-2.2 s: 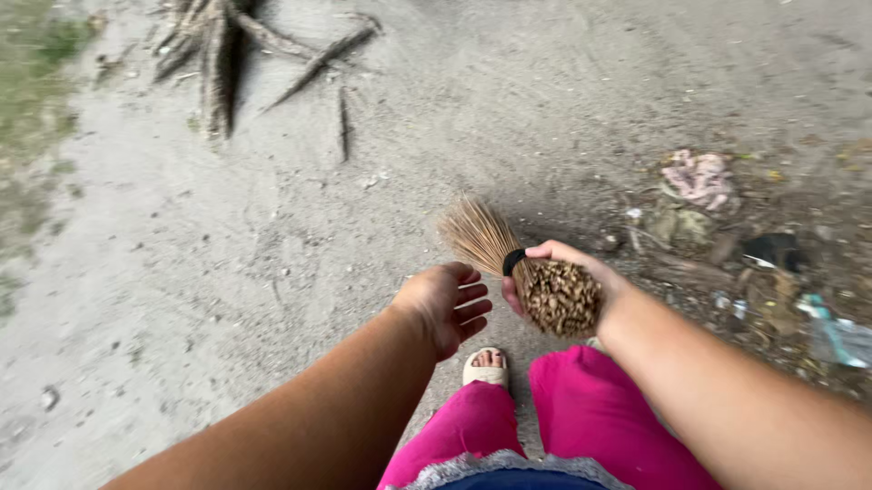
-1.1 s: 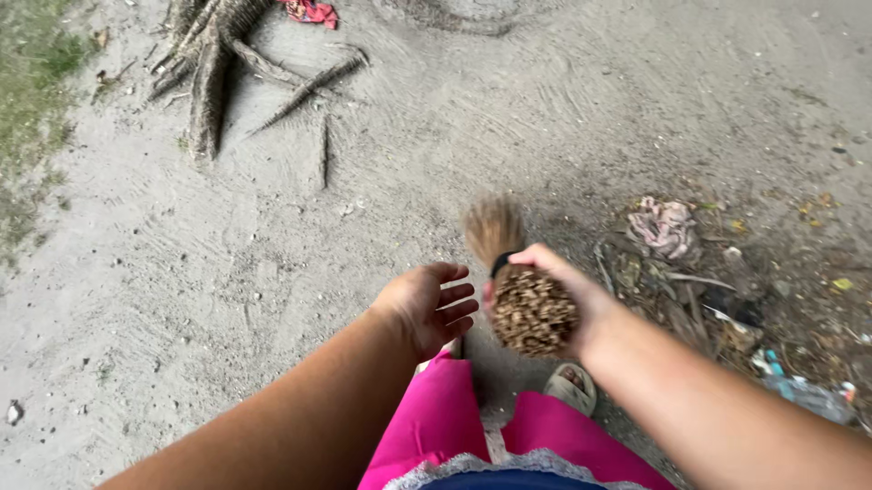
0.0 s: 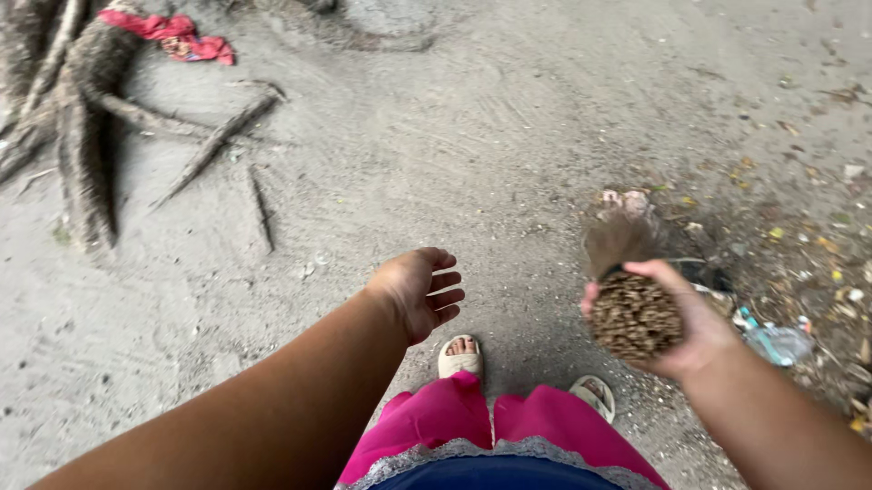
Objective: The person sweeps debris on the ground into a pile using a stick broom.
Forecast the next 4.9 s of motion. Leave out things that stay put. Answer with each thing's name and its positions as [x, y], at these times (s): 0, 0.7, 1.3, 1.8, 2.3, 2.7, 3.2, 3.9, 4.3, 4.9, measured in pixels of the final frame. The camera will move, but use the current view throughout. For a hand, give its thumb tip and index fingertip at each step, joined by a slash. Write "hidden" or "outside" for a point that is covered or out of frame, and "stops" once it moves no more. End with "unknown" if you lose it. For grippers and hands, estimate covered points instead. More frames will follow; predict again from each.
stick broom with black band: [624, 279] [812, 337] [853, 450] outside [525, 203] [645, 195] [606, 95] [763, 83] outside outside
pile of leaves, twigs and litter: [770, 299] [855, 303] outside outside [794, 242] [725, 254] [834, 156] [836, 138] [841, 6] outside
left hand: [443, 255]/[458, 262] [562, 283]/[568, 291] [778, 352]/[772, 360] [726, 276]/[727, 286] [488, 178]/[498, 188] [460, 187]/[473, 199] [521, 115]/[536, 131] [605, 9]/[613, 27] outside outside
right hand: [628, 267]/[608, 279] outside/[825, 348] outside/[843, 454] outside [534, 183]/[520, 200] [671, 182]/[650, 190] [625, 77]/[595, 103] [793, 70]/[761, 78] outside outside

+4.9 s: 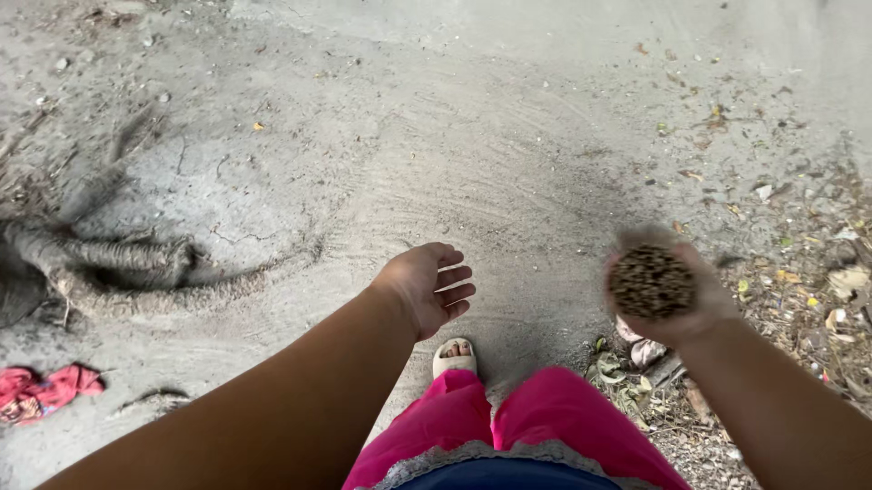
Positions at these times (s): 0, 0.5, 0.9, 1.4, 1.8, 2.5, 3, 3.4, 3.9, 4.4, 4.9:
stick broom with black band: [647, 268] [461, 197] [685, 181] [578, 115] [660, 85] [652, 73] outside [731, 44] outside outside outside
pile of leaves, twigs and litter: [783, 320] [669, 235] [786, 186] [788, 135] [810, 64] [742, 45] outside outside outside outside outside
left hand: [446, 249]/[463, 259] [395, 210]/[409, 222] [493, 125]/[494, 141] [561, 66]/outside [578, 0]/outside outside outside outside outside outside outside
right hand: [667, 246]/[643, 232] [476, 182]/[464, 201] [682, 166]/[665, 179] [590, 96]/[569, 121] [649, 70]/[636, 96] [682, 71]/[661, 71] outside [763, 39]/[735, 45] outside outside outside

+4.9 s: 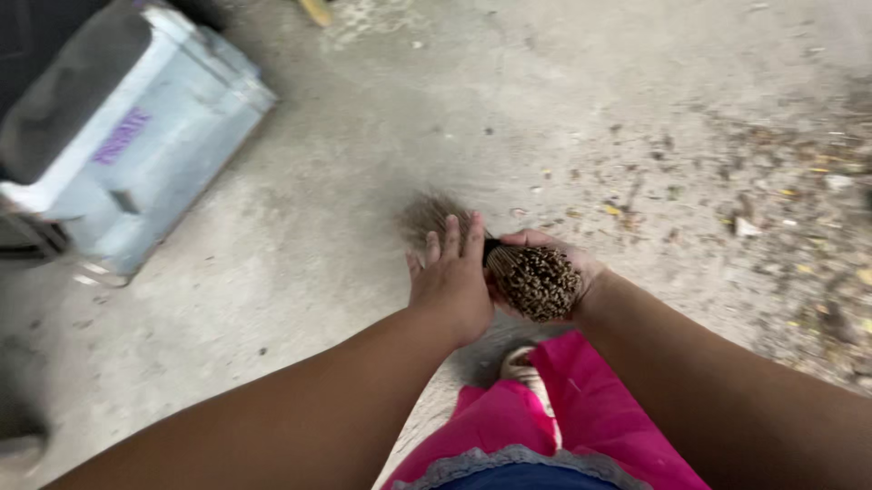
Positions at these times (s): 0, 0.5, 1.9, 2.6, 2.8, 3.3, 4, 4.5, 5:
stick broom with black band: [493, 253] [831, 213] [689, 44] outside outside outside outside outside outside
pile of leaves, twigs and litter: [804, 245] outside outside outside outside outside hidden hidden hidden
left hand: [486, 289]/[469, 210] [588, 219]/[583, 144] [649, 40]/outside outside outside outside outside outside outside
right hand: [508, 237]/[489, 251] outside/[827, 203] [707, 18]/[671, 47] outside outside outside outside outside outside

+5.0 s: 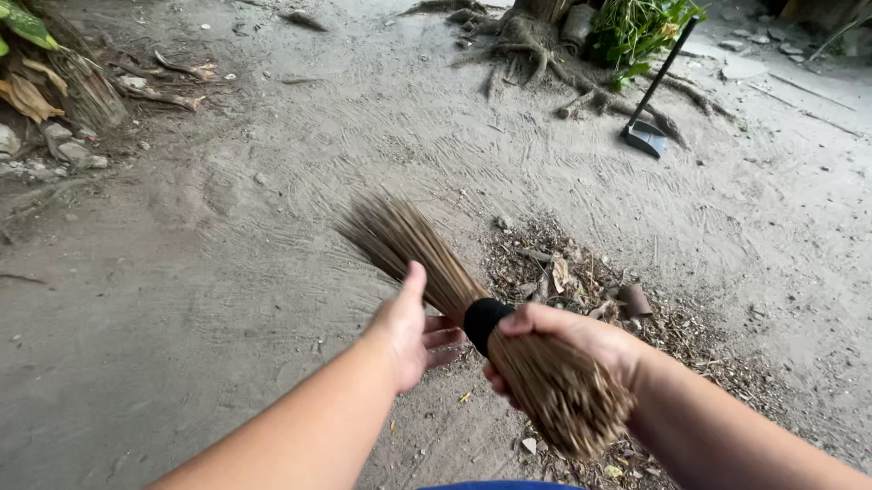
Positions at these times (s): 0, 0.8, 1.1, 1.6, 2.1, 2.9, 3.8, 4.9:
stick broom with black band: [474, 313] [420, 285] [465, 311] [500, 286] [470, 307] [427, 296] [401, 329] [328, 385]
left hand: [427, 267]/[446, 297] [451, 293]/[465, 309] [483, 331]/[495, 344] [544, 313]/[535, 318] [469, 310]/[478, 315] [454, 313]/[458, 320] [416, 319]/[419, 312] [216, 388]/[215, 399]
right hand: [509, 327]/[487, 356] [439, 250]/[448, 279] [522, 273]/[535, 292] [557, 274]/[553, 305] [491, 327]/[489, 346] [465, 288]/[463, 318] [482, 279]/[478, 322] [419, 369]/[454, 401]

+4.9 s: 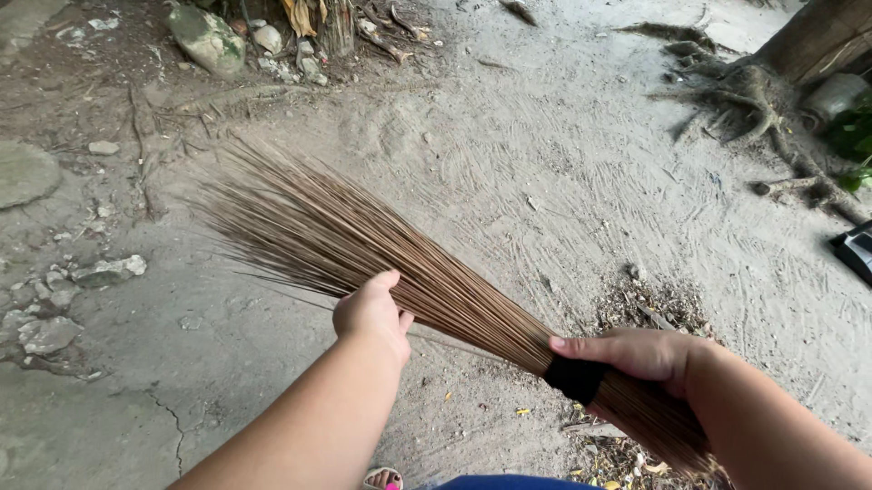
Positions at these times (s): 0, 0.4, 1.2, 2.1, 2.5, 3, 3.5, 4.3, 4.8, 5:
stick broom with black band: [470, 316] [445, 281] [376, 307] [416, 293] [411, 296] [366, 330] [578, 399] [536, 266] [515, 264] [617, 320]
pile of leaves, twigs and litter: [647, 388] [647, 388] [647, 388] [647, 388] [647, 388] [647, 388] [652, 383] [677, 395] [677, 395] [668, 371]
left hand: [393, 272]/[380, 282] [466, 274]/[465, 306] [398, 305]/[411, 325] [432, 294]/[441, 315] [425, 296]/[435, 318] [366, 319]/[376, 336] [423, 326]/[412, 339] [475, 255]/[477, 273] [439, 195]/[429, 210] [470, 194]/[462, 209]
right hand: [556, 342]/[568, 390] [494, 312]/[504, 365] [420, 333]/[428, 378] [443, 343]/[443, 369] [436, 337]/[430, 388] [367, 323]/[353, 365] [624, 404]/[607, 405] [548, 255]/[531, 265] [538, 264]/[524, 269] [644, 320]/[622, 326]

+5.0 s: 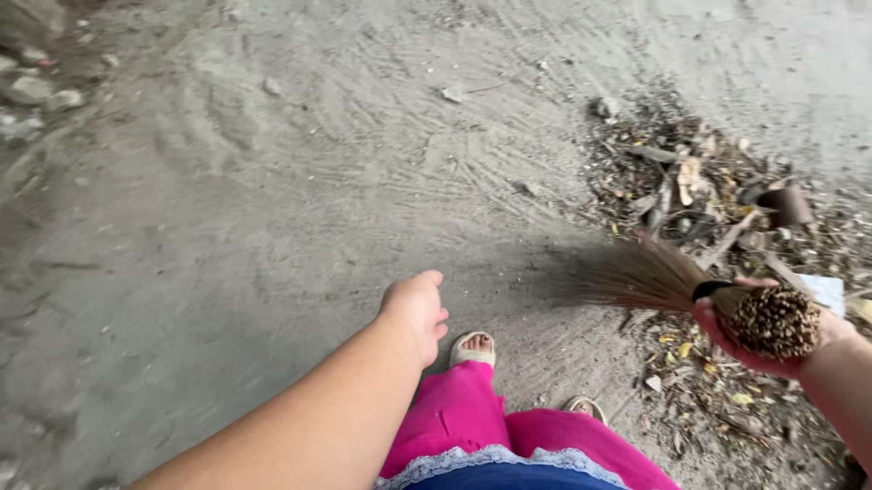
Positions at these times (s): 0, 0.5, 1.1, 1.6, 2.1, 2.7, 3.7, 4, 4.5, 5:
stick broom with black band: [695, 291] [585, 220] outside [845, 68] [724, 28] [786, 69] outside outside outside outside
pile of leaves, twigs and litter: [722, 245] [770, 224] [825, 230] outside outside outside outside outside outside outside
left hand: [436, 274]/[432, 283] [500, 247]/[489, 256] [649, 175]/[633, 190] [779, 52]/[771, 91] outside/[746, 33] [848, 61]/[831, 85] outside outside outside outside
right hand: [735, 282]/[705, 296] [614, 208]/[580, 221] outside outside/[842, 65] [743, 27]/[716, 17] [796, 87]/[775, 69] outside outside outside outside

